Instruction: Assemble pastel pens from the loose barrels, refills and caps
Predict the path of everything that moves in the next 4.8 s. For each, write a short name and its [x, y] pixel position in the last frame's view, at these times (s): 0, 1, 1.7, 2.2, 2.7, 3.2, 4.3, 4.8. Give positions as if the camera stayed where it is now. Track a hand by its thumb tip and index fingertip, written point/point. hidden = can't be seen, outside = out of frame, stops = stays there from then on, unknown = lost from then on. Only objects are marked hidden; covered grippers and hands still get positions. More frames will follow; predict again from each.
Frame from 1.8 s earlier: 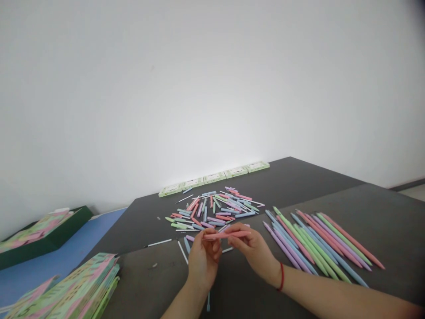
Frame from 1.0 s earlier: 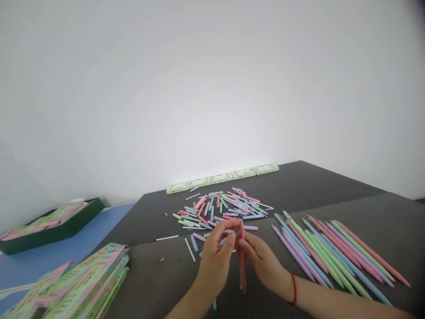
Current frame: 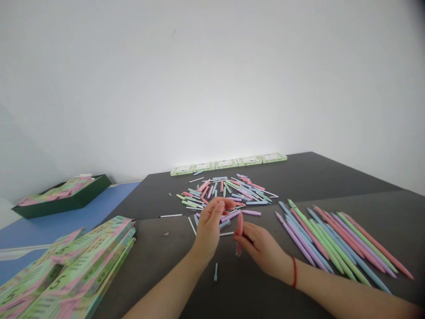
pink pen: [240, 234] [253, 204] [251, 206] [243, 210] [237, 215] [240, 214] [225, 218] [237, 213]
left hand: [224, 202]/[234, 205] [246, 230]/[245, 245] [247, 235]/[245, 249] [246, 244]/[245, 233] [253, 244]/[250, 235] [224, 215]/[225, 217] [238, 213]/[239, 218] [237, 216]/[244, 213]
right hand: [235, 237]/[239, 248] [255, 201]/[250, 211] [255, 203]/[250, 215] [255, 203]/[250, 217] [254, 207]/[250, 220] [263, 213]/[262, 223] [270, 204]/[263, 205] [275, 200]/[272, 206]

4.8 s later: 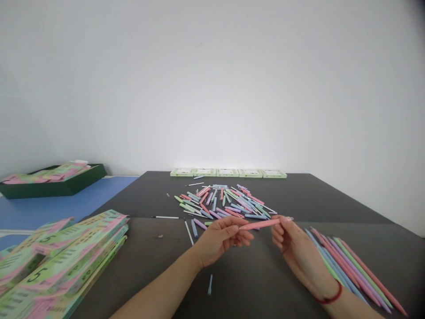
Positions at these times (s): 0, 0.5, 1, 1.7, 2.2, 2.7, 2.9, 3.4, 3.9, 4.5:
pink pen: [263, 224] [264, 246] [269, 236] [282, 242] [296, 269] [283, 245] stops
blue pen barrel with clip: hidden [206, 242] [206, 242] [206, 242] [206, 242] [222, 232] [230, 230] [239, 239] [237, 252] [236, 252]
left hand: [241, 227]/[247, 225] [233, 223]/[237, 228] [249, 249]/[251, 248] [247, 246]/[248, 247] [220, 215]/[222, 222] [217, 235]/[219, 236] [224, 235]/[226, 234] [233, 250]/[236, 246] [239, 266]/[243, 260] [238, 265]/[241, 261]
right hand: [280, 216]/[275, 221] [265, 236]/[264, 252] [279, 219]/[276, 226] [284, 213]/[283, 230] [280, 236]/[279, 232] [259, 251]/[253, 246] [242, 241]/[236, 227] [242, 245]/[238, 249] [235, 256]/[228, 255] [234, 254]/[232, 259]

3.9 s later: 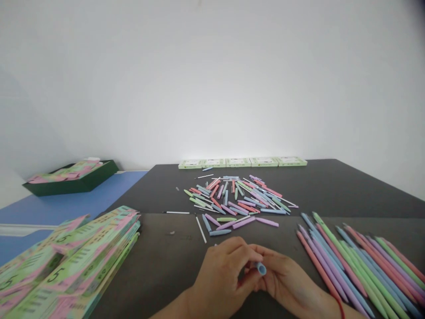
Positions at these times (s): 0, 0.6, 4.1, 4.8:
small blue pen plunger: hidden hidden [285, 208] [263, 221]
right hand: [253, 258]/[245, 258] [252, 257]/[250, 262] [288, 203]/[282, 205] [272, 222]/[270, 224]

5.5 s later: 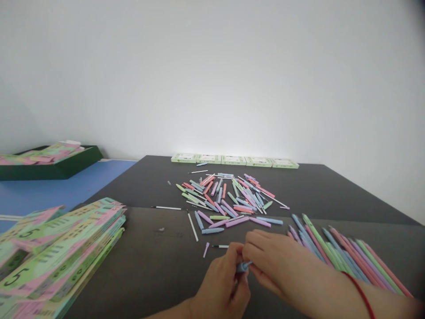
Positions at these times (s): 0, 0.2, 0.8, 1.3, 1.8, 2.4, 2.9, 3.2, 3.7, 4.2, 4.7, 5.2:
blue pen barrel with clip: [240, 268] [239, 265] [238, 261] [236, 259] [236, 259] [234, 256] [205, 223] [202, 222] [179, 202] [193, 212] [231, 259] [229, 254]
small blue pen plunger: [246, 265] [245, 261] [249, 258] [258, 248] [244, 250] [231, 269] [221, 284] [218, 284] [238, 251] [230, 232] [236, 235] [236, 235]
white pen refill: [224, 246] [224, 246] [224, 246] [224, 246] [224, 246] [224, 246] [224, 246] [224, 246] [224, 246] [225, 231] [232, 228] [232, 228]
left hand: [242, 278]/[253, 265] [242, 275]/[250, 262] [239, 266]/[246, 255] [240, 258]/[244, 250] [241, 260]/[247, 248] [241, 258]/[245, 242] [210, 215]/[213, 221] [206, 207]/[206, 217] [182, 189]/[182, 200] [194, 198]/[196, 210] [231, 260]/[240, 269] [232, 254]/[236, 265]
right hand: [255, 266]/[249, 267] [254, 259]/[250, 267] [259, 257]/[256, 268] [248, 252]/[241, 257] [239, 252]/[230, 256] [240, 256]/[231, 247] [240, 270]/[233, 265] [223, 292]/[224, 288] [246, 250]/[242, 253] [237, 239]/[235, 240] [256, 251]/[251, 252] [247, 247]/[239, 246]

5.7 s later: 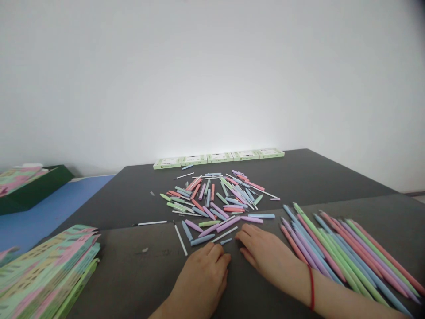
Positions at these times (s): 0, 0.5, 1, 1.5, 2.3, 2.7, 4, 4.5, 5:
blue pen barrel with clip: [220, 267] [222, 267] [205, 277] [184, 290] stops
small blue pen plunger: [226, 241] [227, 246] [236, 244] stops
blue tapered pen barrel: [203, 239] [203, 239] [203, 239] [205, 239] [220, 257] [254, 304] hidden hidden [243, 297]
white pen refill: [224, 235] [224, 235] [224, 235] [224, 235] [218, 240] [214, 242] hidden hidden [229, 256]
left hand: [224, 269]/[233, 268] [217, 271]/[225, 268] [215, 282]/[223, 277] [197, 244]/[202, 243] [224, 254]/[219, 255] outside unknown
right hand: [246, 248]/[239, 247] [235, 245]/[229, 248] [242, 238]/[238, 240] [233, 226]/[231, 227] [237, 261]/[226, 255] [224, 239]/[220, 239] [168, 223]/[168, 215] unknown

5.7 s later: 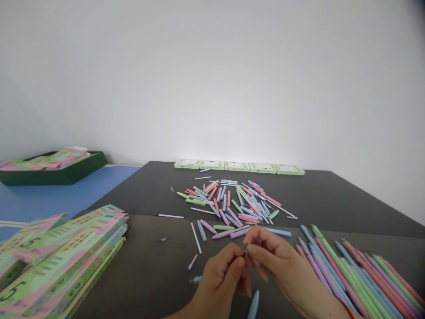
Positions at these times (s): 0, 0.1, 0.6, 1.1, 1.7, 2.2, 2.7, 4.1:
blue pen barrel with clip: [197, 281] [197, 281] [197, 281] [228, 274] [243, 256] [244, 266] [243, 263] [227, 238]
white pen refill: [244, 254] [243, 254] [240, 256] [250, 238] [278, 231] [301, 255] [267, 266] [243, 232]
left hand: [246, 257]/[253, 274] [246, 257]/[251, 273] [237, 258]/[242, 258] [229, 253]/[229, 252] [232, 260]/[242, 259] [234, 268]/[249, 266] [241, 267]/[242, 262] [234, 239]/[230, 256]
right hand: [245, 247]/[246, 252] [243, 250]/[245, 256] [238, 258]/[240, 261] [262, 220]/[260, 224] [295, 214]/[292, 216] [314, 261]/[330, 261] [271, 275]/[271, 275] [248, 277]/[241, 248]

